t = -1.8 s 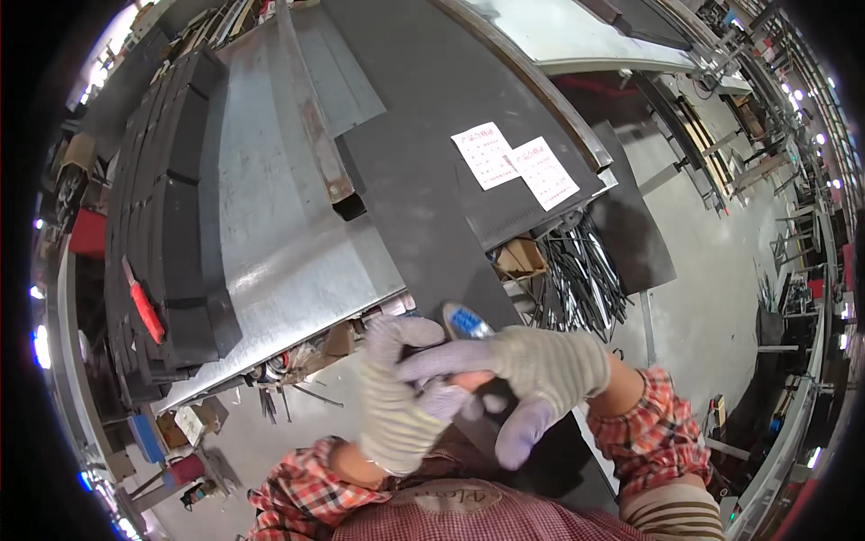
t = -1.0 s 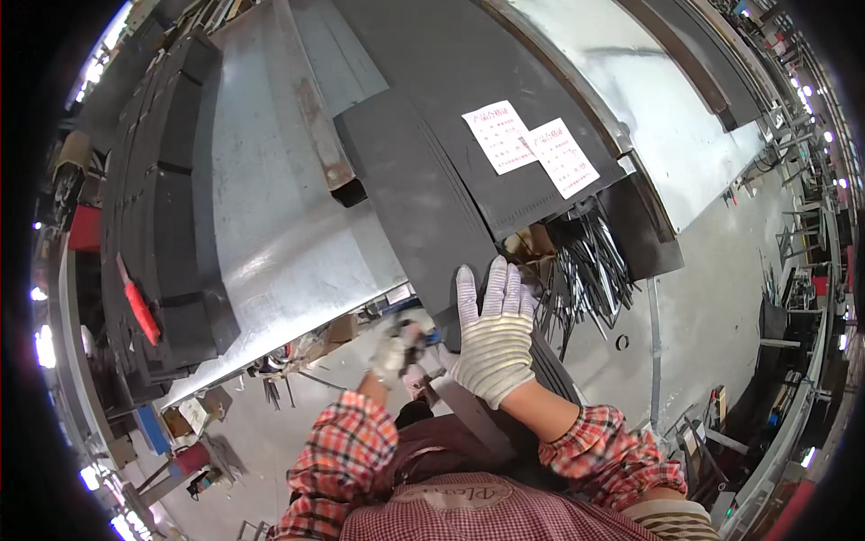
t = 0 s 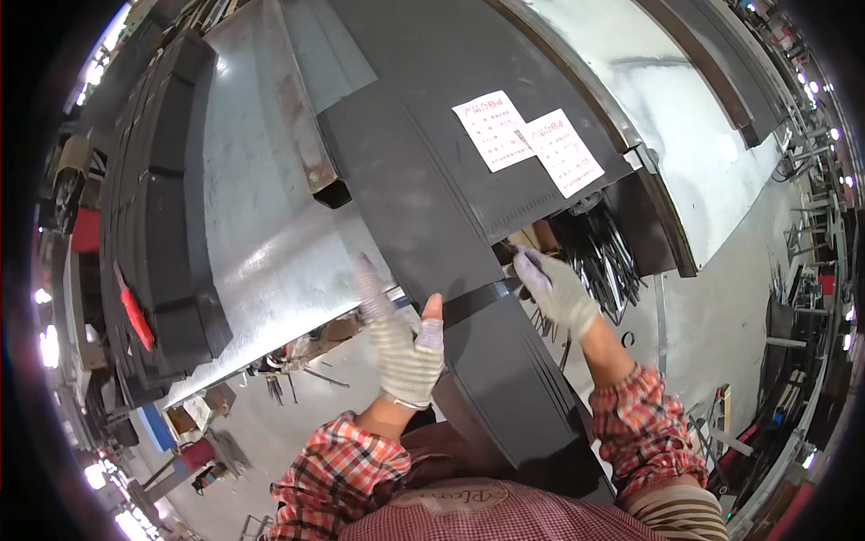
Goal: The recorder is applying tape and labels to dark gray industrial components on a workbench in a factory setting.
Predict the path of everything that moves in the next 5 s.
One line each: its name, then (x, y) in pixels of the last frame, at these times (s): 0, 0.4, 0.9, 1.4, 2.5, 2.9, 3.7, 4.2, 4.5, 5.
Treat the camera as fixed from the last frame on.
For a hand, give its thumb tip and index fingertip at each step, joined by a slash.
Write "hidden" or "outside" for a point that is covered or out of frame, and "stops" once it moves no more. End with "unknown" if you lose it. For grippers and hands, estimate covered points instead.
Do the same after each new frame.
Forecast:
black tape roll with blue core: (522, 270) (519, 278) (464, 320) hidden (522, 277) (562, 318) (602, 449) (522, 385) (587, 322) (589, 301)
bundle of dark gray strips: (459, 284) (503, 353) (543, 431) (543, 431) (518, 378) (493, 368) (472, 377) (278, 232) (161, 182) (187, 159)
long square steel tube: (297, 101) (297, 101) (297, 101) (297, 101) (297, 101) (309, 64) (364, 44) stops
left hand: (464, 317)/(404, 282) (458, 326)/(419, 310) (441, 356)/(409, 325) (434, 320)/(451, 313) (498, 315)/(470, 260) (374, 155)/(326, 132) (533, 458)/(556, 422) (401, 375)/(452, 364) (239, 302)/(245, 264) (552, 210)/(548, 173)
right hand: (510, 283)/(514, 275) (509, 286)/(526, 279) (500, 422)/(437, 310) (506, 281)/(486, 280) (521, 287)/(525, 284) (572, 299)/(563, 294) (557, 503)/(581, 450) (474, 428)/(494, 390) (577, 319)/(583, 308) (590, 302)/(592, 294)

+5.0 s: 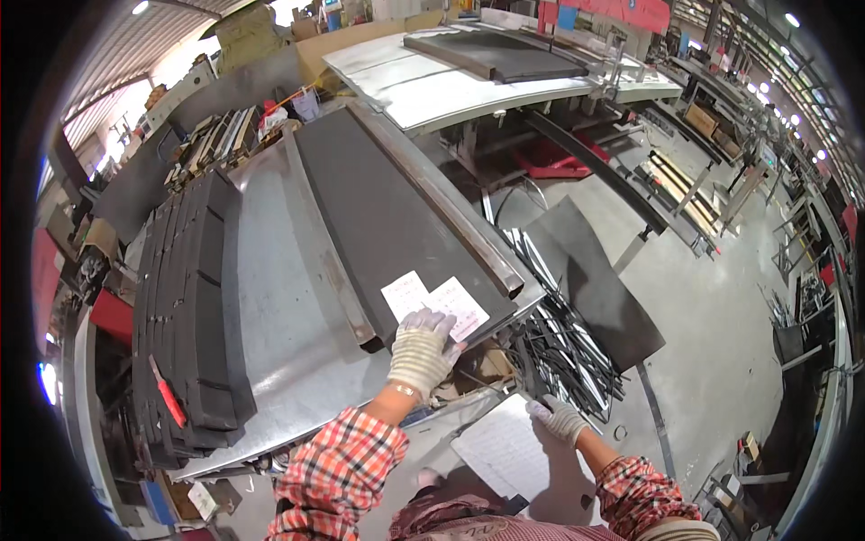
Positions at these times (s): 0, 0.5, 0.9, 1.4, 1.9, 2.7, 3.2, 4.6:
black tape roll with blue core: (541, 408) (539, 420) (548, 400) (485, 298) (496, 292) (520, 401) (511, 372) (509, 371)
bundle of dark gray strips: hidden hidden (370, 247) (366, 252) (382, 263) (407, 313) (415, 327) (415, 327)
white label with red print: (406, 295) (405, 295) (410, 289) hidden hidden (460, 390) stops
left hand: (463, 347)/(456, 322) (458, 300)/(444, 294) (437, 301)/(411, 263) (426, 304)/(398, 273) (455, 335)/(433, 300) (452, 427)/(438, 415) (432, 423)/(427, 422) (459, 399)/(422, 371)
right hand: (539, 409)/(544, 402) (529, 423)/(532, 424) (540, 399)/(546, 382) (470, 327)/(466, 304) (477, 323)/(470, 302) (509, 403)/(525, 392) (499, 382)/(500, 380) (506, 369)/(514, 367)

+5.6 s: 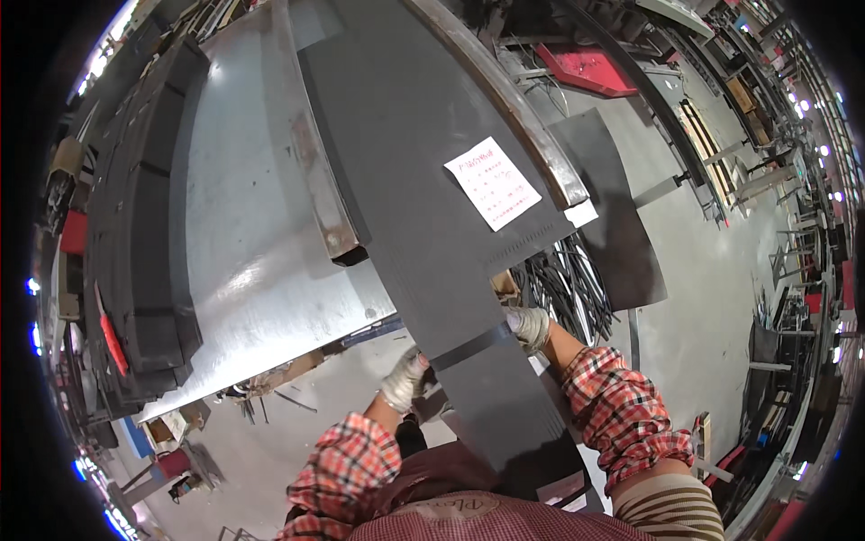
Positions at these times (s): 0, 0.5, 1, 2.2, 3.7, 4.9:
black tape roll with blue core: (438, 330) (388, 348) (531, 309) (513, 298) hidden (496, 383)
bundle of dark gray strips: (439, 291) (434, 284) (434, 283) (454, 316) stops
left hand: (430, 347)/(442, 347) (409, 351)/(411, 347) (494, 351)/(469, 297) (423, 350)/(420, 355) (454, 342)/(397, 304) (435, 372)/(408, 356)
right hand: (515, 315)/(482, 322) (452, 380)/(480, 304) (520, 319)/(524, 309) (498, 316)/(497, 313) (497, 322)/(503, 295) (521, 459)/(430, 348)

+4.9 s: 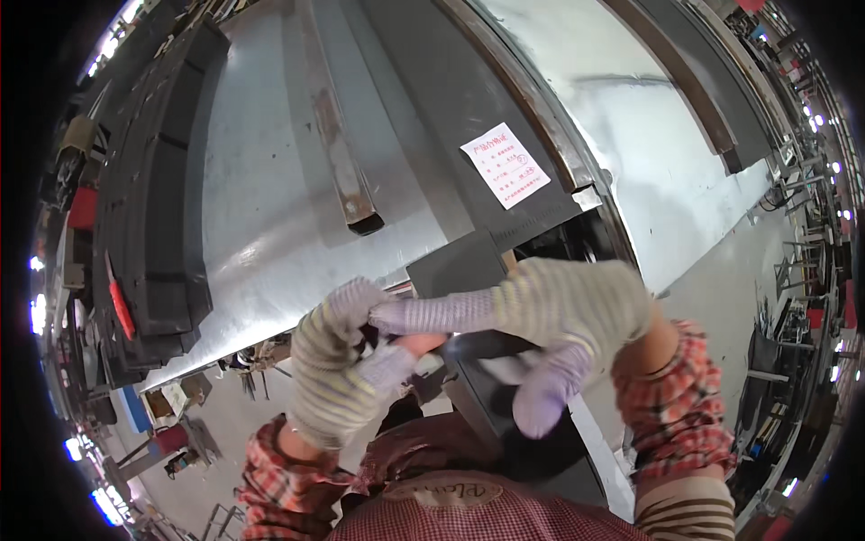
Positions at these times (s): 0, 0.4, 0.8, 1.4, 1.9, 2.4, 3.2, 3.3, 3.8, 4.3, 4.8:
black tape roll with blue core: (484, 349) (407, 329) (379, 321) (502, 279) (594, 237) hidden hidden hidden hidden hidden (556, 180)
bundle of dark gray strips: (514, 385) (514, 385) (492, 371) (496, 386) (493, 352) (493, 352) (424, 295) (426, 290) (250, 184) (171, 207) (171, 207)
long square steel tube: (327, 119) (327, 119) (327, 119) (327, 119) (327, 119) (336, 54) (346, 31) (346, 31) (346, 31) (346, 31) (357, 56)
left hand: (427, 340)/(402, 324) (429, 315)/(453, 306) (379, 322)/(387, 330) (469, 312)/(450, 269) (419, 270)/(385, 219) (386, 129)/(337, 112) (531, 421)/(553, 387) (484, 392)/(514, 359) (276, 307)/(298, 291) (361, 263)/(337, 205) (388, 137)/(348, 134)
right hand: (505, 424)/(423, 314) (493, 294)/(494, 262) (436, 337)/(470, 260) (486, 309)/(480, 277) (571, 228)/(585, 211) (511, 163)/(536, 140) (559, 473)/(583, 432) (573, 491)/(599, 451) (439, 336)/(449, 306) (557, 312)/(550, 313) (540, 187)/(554, 164)

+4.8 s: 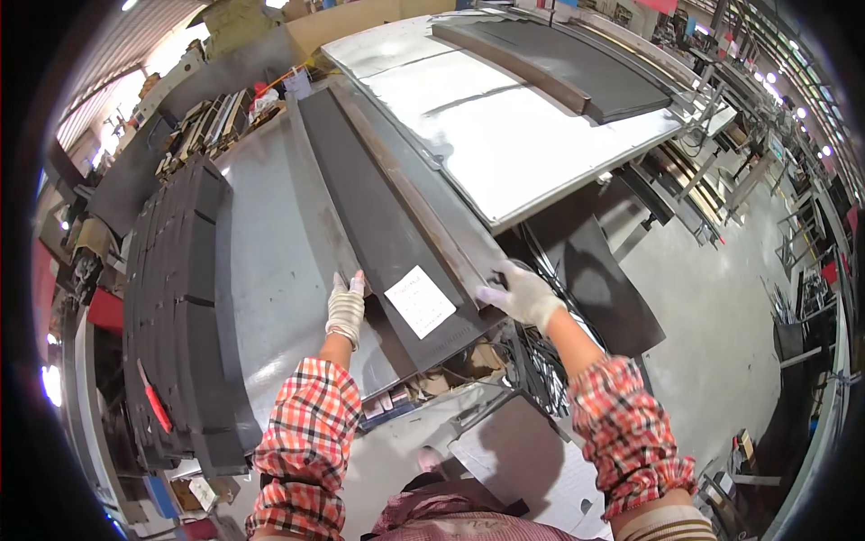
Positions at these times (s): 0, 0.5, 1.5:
bundle of dark gray strips: (378, 230) (380, 233) (404, 278)
white label with red print: (420, 302) (402, 282) (417, 331)
left hand: (361, 273)/(334, 271) (426, 314)/(414, 271) (465, 333)/(445, 291)
right hand: (481, 293)/(498, 267) (459, 298)/(481, 264) (458, 295)/(482, 263)

